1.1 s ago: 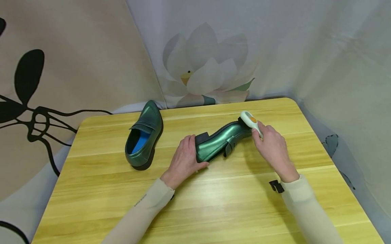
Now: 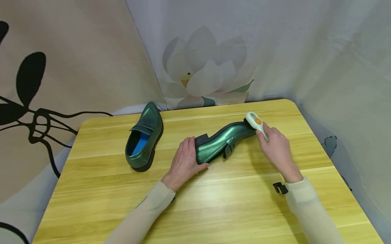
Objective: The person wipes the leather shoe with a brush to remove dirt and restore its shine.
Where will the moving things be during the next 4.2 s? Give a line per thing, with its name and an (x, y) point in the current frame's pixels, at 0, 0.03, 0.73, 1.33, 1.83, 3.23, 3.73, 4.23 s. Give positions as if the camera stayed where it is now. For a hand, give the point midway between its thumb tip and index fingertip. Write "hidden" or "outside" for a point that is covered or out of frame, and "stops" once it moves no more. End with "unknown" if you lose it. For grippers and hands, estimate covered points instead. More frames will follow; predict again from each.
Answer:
white and orange shoe brush: (258, 125) (259, 125) (260, 126) (271, 129) (245, 126) (257, 127) (246, 131) (246, 129)
right hand: (257, 127) (257, 127) (259, 129) (269, 135) (246, 130) (256, 131) (246, 135) (247, 133)

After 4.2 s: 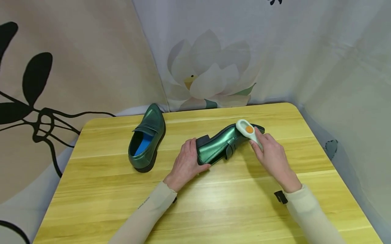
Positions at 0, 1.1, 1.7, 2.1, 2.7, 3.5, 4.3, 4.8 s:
green leather loafer: (227, 142) (226, 141) (225, 135) (217, 133) (218, 131) (217, 129) (158, 110) (109, 121)
white and orange shoe brush: (249, 131) (248, 127) (275, 125) (275, 126) (271, 128) (268, 127) (262, 127) (263, 126)
left hand: (200, 152) (199, 151) (197, 144) (194, 143) (212, 137) (203, 136) (143, 124) (96, 133)
right hand: (249, 135) (248, 130) (277, 129) (276, 130) (273, 132) (270, 131) (264, 132) (264, 131)

